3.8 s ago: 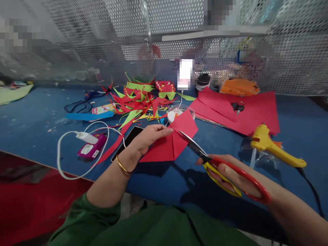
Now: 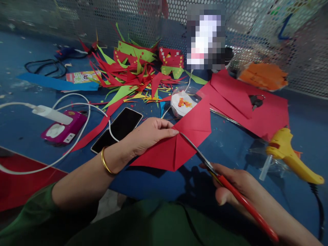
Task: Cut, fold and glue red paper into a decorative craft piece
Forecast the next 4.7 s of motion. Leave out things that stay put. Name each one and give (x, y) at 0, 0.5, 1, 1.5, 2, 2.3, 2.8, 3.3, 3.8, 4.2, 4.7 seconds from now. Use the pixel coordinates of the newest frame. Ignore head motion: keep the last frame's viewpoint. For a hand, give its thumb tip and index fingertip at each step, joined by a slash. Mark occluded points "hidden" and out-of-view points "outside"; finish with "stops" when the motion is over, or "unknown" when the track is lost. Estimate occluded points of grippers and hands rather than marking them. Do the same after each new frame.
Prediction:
folded red paper piece: (179, 140) (180, 140) (172, 128) (182, 143) (188, 150) (189, 151) (188, 150) (180, 144) (176, 135) (179, 138) (181, 139)
red and yellow handled scissors: (220, 178) (220, 179) (240, 182) (238, 150) (236, 155) (239, 153) (238, 151) (256, 165) (235, 183) (232, 183) (225, 178)
left hand: (181, 133)/(176, 136) (181, 132)/(176, 135) (175, 119)/(167, 123) (186, 138)/(179, 139) (189, 148)/(183, 145) (188, 154)/(183, 148) (188, 147)/(181, 145) (184, 138)/(179, 136) (179, 129)/(175, 129) (182, 132)/(177, 131) (184, 133)/(177, 133)
right hand: (209, 198)/(212, 189) (209, 194)/(210, 186) (245, 206)/(226, 189) (212, 149)/(214, 135) (206, 149)/(217, 158) (208, 149)/(218, 159) (206, 148)/(219, 159) (249, 179)/(228, 142) (239, 209)/(215, 190) (237, 211)/(212, 188) (215, 194)/(205, 178)

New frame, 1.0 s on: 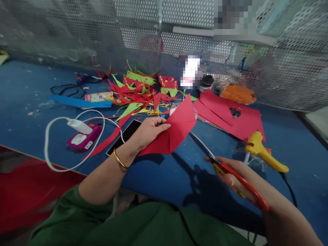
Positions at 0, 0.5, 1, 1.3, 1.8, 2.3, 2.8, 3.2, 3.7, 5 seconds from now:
folded red paper piece: (173, 132) (180, 142) (185, 147) (186, 149) (186, 148) (179, 144) (176, 137) (178, 139) stops
red and yellow handled scissors: (223, 167) (219, 145) (219, 148) (220, 147) (220, 146) (229, 152) (219, 166) (218, 167) (214, 166) (210, 166)
left hand: (174, 126)/(169, 129) (183, 138)/(178, 139) (186, 145)/(181, 144) (185, 150)/(181, 147) (185, 145)/(180, 145) (182, 139)/(178, 139) (178, 132)/(174, 133) (180, 134)/(176, 135) stops
right hand: (224, 179)/(217, 178) (200, 143)/(203, 136) (197, 145)/(206, 152) (199, 145)/(207, 153) (198, 145)/(208, 154) (223, 159)/(212, 139) (219, 178)/(208, 178) (218, 180)/(206, 177) (206, 176)/(200, 171) (199, 172)/(195, 165)

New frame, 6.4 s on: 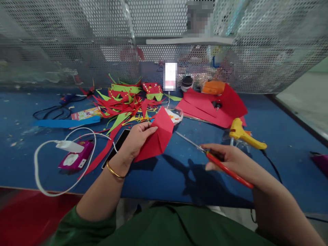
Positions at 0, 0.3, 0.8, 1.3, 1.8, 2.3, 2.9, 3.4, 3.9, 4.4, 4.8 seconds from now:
folded red paper piece: (158, 136) (162, 142) (167, 148) (176, 160) (181, 156) (180, 164) (181, 167) (180, 164) (183, 163) (182, 162) (184, 155)
red and yellow handled scissors: (210, 156) (203, 115) (203, 115) (207, 114) stops
left hand: (161, 129)/(159, 128) (166, 136)/(163, 135) (170, 142)/(168, 143) (182, 150)/(178, 149) (188, 147)/(181, 146) (180, 161)/(175, 164) (180, 165)/(182, 161) (180, 165)/(180, 154) (182, 160)/(180, 154) (179, 157)/(180, 156) (188, 173)/(185, 163)
right hand: (201, 163)/(197, 150) (200, 116)/(203, 118) (191, 131)/(192, 121) (192, 157)/(185, 149) (192, 155)/(190, 140) (195, 161)/(191, 161) (189, 163)/(188, 163) (190, 160)/(191, 155) (191, 157)/(193, 154) stops

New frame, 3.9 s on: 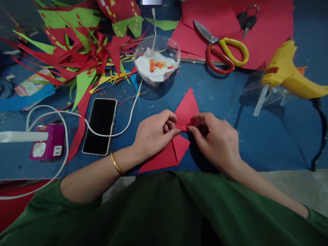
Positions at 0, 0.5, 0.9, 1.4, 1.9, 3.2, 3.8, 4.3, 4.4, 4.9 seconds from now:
folded red paper piece: (179, 135) (178, 134) (181, 125) (182, 126) (182, 127) (180, 129) (182, 125) (182, 127) stops
left hand: (179, 130)/(176, 124) (175, 128)/(176, 126) (186, 147)/(182, 134) (188, 149)/(183, 134) (181, 137)/(182, 131) (176, 127)/(178, 127) (175, 142)/(184, 129) (178, 145)/(182, 132) (176, 145)/(181, 133) (172, 145)/(177, 131)
right hand: (191, 126)/(193, 122) (190, 125)/(193, 120) (190, 125)/(193, 121) (201, 141)/(195, 131) (197, 130)/(195, 127) (195, 123)/(197, 130) (200, 124)/(200, 128) (183, 151)/(183, 130) (184, 151)/(184, 130) (191, 149)/(193, 127)

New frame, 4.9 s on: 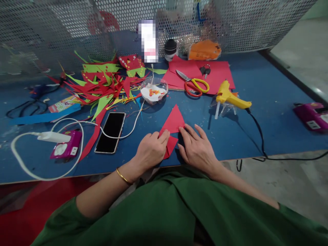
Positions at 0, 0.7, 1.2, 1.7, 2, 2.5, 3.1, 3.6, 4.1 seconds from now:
right hand: (179, 144)/(179, 129) (172, 146)/(177, 129) (167, 153)/(174, 130) (167, 157)/(173, 129) (166, 159)/(169, 131) (167, 159)/(171, 131) (175, 155)/(181, 130) (175, 155)/(180, 130) (172, 158)/(176, 131)

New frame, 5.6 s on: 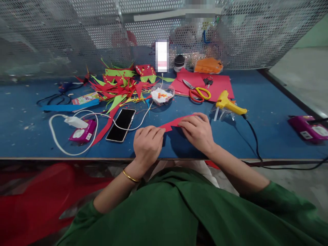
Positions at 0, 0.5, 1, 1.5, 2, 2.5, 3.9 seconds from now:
folded red paper piece: (170, 125) (167, 124) (174, 129) (181, 132) (180, 131) (182, 130) (177, 131)
left hand: (162, 133)/(166, 130) (174, 135)/(177, 137) (177, 131)/(173, 133) (167, 132)/(167, 131) (170, 131)/(175, 130) (169, 130)/(176, 129) (172, 127)/(172, 129)
right hand: (181, 124)/(177, 126) (180, 131)/(172, 126) (185, 127)/(186, 121) (183, 129)/(182, 123) (183, 128)/(182, 123) (184, 127)/(183, 123) (178, 129)/(176, 127)

